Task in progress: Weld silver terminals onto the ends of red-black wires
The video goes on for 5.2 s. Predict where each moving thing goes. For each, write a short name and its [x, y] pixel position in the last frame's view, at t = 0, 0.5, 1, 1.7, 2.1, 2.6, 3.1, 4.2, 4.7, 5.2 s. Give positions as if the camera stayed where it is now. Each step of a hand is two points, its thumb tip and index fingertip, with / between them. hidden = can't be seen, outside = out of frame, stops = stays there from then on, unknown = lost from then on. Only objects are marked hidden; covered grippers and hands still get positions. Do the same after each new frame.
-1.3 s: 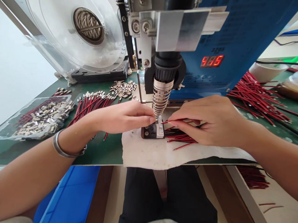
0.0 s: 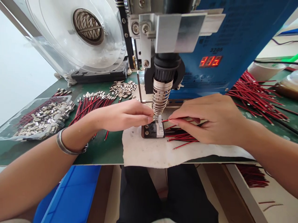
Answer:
left hand: [151, 121]/[139, 125] [152, 122]/[136, 123] [153, 120]/[144, 127] [152, 120]/[141, 125] [151, 122]/[140, 124] [152, 121]/[142, 127] stops
right hand: [173, 119]/[172, 126] [173, 117]/[172, 121] [174, 116]/[171, 122] [169, 119]/[166, 124] [168, 119]/[166, 124] stops

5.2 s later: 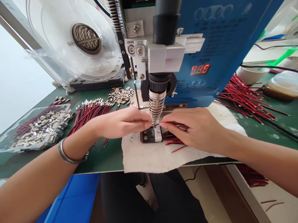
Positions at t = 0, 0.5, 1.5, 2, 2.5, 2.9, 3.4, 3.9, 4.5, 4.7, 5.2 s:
left hand: [150, 125]/[141, 133] [150, 125]/[146, 133] [152, 125]/[149, 133] [152, 125]/[138, 131] [154, 126]/[142, 141] [148, 127]/[120, 128] [149, 128]/[125, 117] stops

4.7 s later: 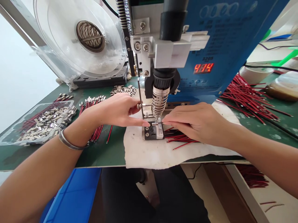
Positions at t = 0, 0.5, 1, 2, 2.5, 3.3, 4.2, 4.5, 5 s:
red-black wire: [180, 123] [179, 123] [180, 123] [180, 120] [179, 120] [196, 136] [199, 182] [196, 177] [192, 139]
silver terminal: [155, 124] [154, 124] [154, 123] [154, 124] [154, 124] [163, 131] [166, 176] [167, 173] [162, 137]
left hand: [149, 126]/[127, 114] [148, 125]/[128, 115] [149, 124]/[127, 114] [148, 124]/[127, 115] [148, 124]/[126, 114] [135, 131]/[129, 124] [208, 185]/[192, 214] [206, 181]/[193, 207] [167, 172]/[160, 188]
right hand: [169, 122]/[163, 126] [169, 121]/[163, 127] [169, 121]/[163, 126] [167, 121]/[166, 125] [168, 121]/[166, 126] [192, 127]/[185, 141] [209, 188]/[193, 197] [209, 186]/[194, 200] [186, 136]/[179, 144]

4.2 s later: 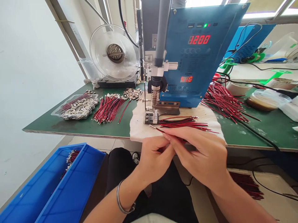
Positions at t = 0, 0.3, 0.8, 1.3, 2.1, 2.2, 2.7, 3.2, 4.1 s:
red-black wire: [170, 135] [169, 133] [171, 117] [168, 109] [168, 109] [168, 109] [168, 109] [164, 111] [163, 110]
silver terminal: [152, 126] [153, 124] [154, 115] [152, 108] stops
left hand: [177, 141]/[166, 157] [176, 139]/[167, 154] [155, 136]/[150, 147] [144, 126]/[139, 139] stops
right hand: [172, 132]/[163, 135] [171, 132]/[163, 134] [168, 115]/[163, 119] [165, 108]/[162, 111] [165, 107]/[161, 112] [165, 107]/[161, 112] [166, 107]/[161, 112] [166, 109]/[160, 114] [168, 108]/[159, 114]

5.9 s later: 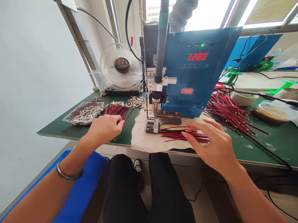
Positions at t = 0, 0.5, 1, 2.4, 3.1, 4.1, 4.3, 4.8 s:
red-black wire: hidden [173, 125] [173, 125] [172, 126] [174, 125] [168, 120] stops
silver terminal: hidden hidden hidden hidden [140, 125] [146, 121] [147, 122] [152, 118]
left hand: [122, 122]/[117, 129] [123, 117]/[118, 122] [123, 117]/[118, 120] [92, 108]/[86, 110] [140, 125]/[139, 129] [145, 125]/[143, 129] [145, 123]/[145, 126] [151, 121]/[140, 126]
right hand: [186, 132]/[187, 128] [203, 134]/[204, 131] [195, 129]/[195, 127] [173, 127]/[174, 130] [175, 124]/[175, 127] [164, 122]/[165, 126] [163, 124]/[167, 129] [162, 120]/[168, 124]

